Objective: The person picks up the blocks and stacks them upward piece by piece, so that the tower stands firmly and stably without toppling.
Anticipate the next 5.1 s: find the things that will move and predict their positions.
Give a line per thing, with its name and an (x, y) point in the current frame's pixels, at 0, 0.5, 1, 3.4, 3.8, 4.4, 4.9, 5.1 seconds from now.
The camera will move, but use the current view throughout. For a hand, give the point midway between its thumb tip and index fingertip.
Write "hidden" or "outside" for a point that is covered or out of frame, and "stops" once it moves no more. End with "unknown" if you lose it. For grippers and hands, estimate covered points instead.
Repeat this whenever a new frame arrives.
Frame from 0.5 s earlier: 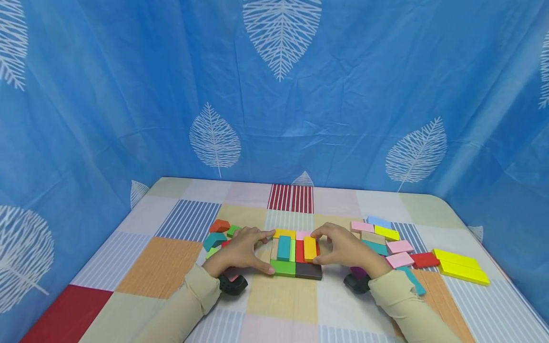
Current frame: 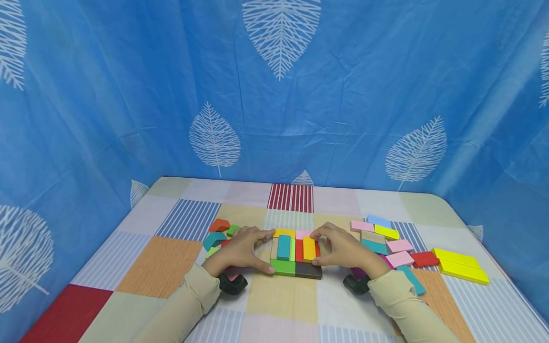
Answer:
long yellow block: (456, 258) (456, 258) (456, 258) hidden hidden (392, 223) (358, 227) (348, 228)
right hand: (313, 253) (313, 253) (345, 237) unknown

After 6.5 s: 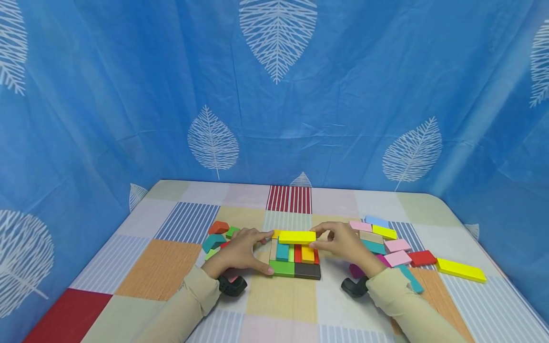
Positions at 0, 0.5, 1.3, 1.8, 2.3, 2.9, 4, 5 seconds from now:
long yellow block: (461, 271) (461, 271) (461, 271) (461, 271) (461, 271) (461, 271) (467, 263) (410, 246)
right hand: (312, 241) (310, 242) (314, 240) (328, 236) (386, 240) (439, 244) (472, 269) (415, 250)

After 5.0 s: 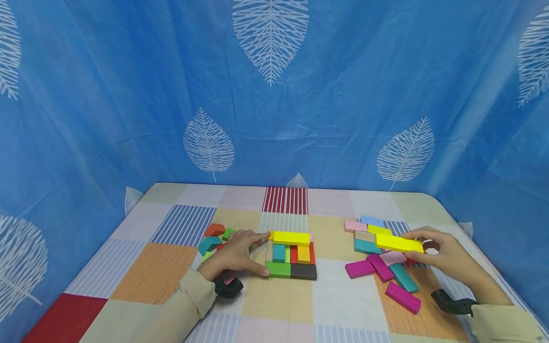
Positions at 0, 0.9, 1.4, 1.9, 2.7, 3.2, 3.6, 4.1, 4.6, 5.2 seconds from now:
long yellow block: (400, 244) (331, 254) (305, 252) (291, 249) stops
right hand: (410, 249) (339, 257) (314, 255) (299, 251) (308, 246) (310, 247) (307, 247) (307, 246) (307, 246) (348, 225)

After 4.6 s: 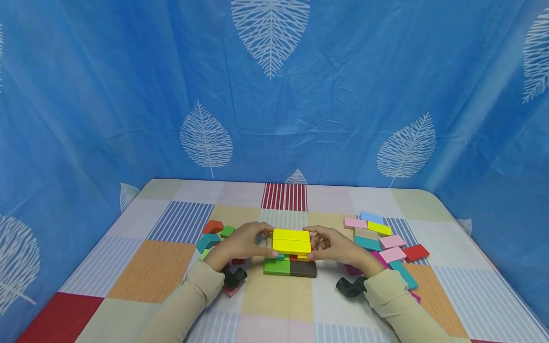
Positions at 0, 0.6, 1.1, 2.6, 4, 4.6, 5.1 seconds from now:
light pink block: (355, 223) (355, 223) (356, 224) (333, 224) (288, 236) stops
right hand: (307, 244) (348, 223) (368, 223) (336, 228) (291, 239) (289, 238) (323, 228)

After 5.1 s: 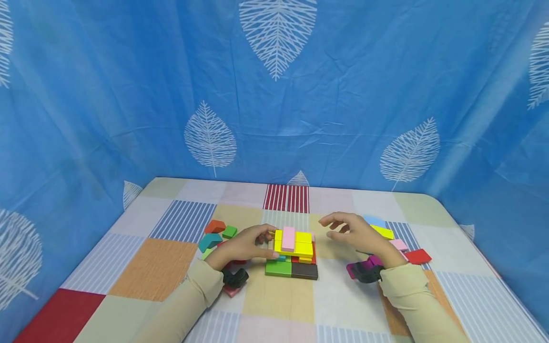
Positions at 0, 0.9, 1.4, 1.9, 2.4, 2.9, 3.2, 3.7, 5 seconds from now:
magenta block: (353, 270) (361, 268) (347, 267) (343, 266) (324, 243) (308, 240) (303, 240) stops
right hand: (326, 230) (365, 270) (348, 270) (344, 270) (326, 246) (311, 242) (307, 241) (305, 239) (372, 248)

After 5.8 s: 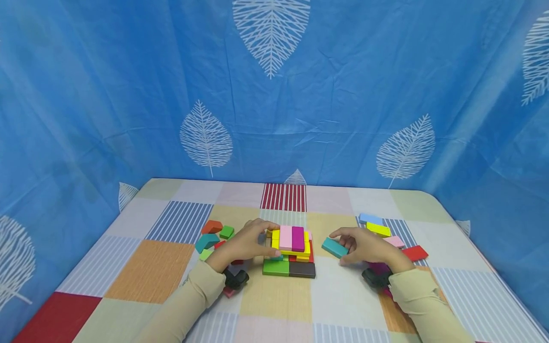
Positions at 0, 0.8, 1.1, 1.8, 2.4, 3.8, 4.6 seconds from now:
teal block: (335, 248) (331, 240) (319, 230) (294, 227) stops
right hand: (337, 253) (332, 242) (321, 232) (296, 228) (302, 220) (387, 219) (370, 219)

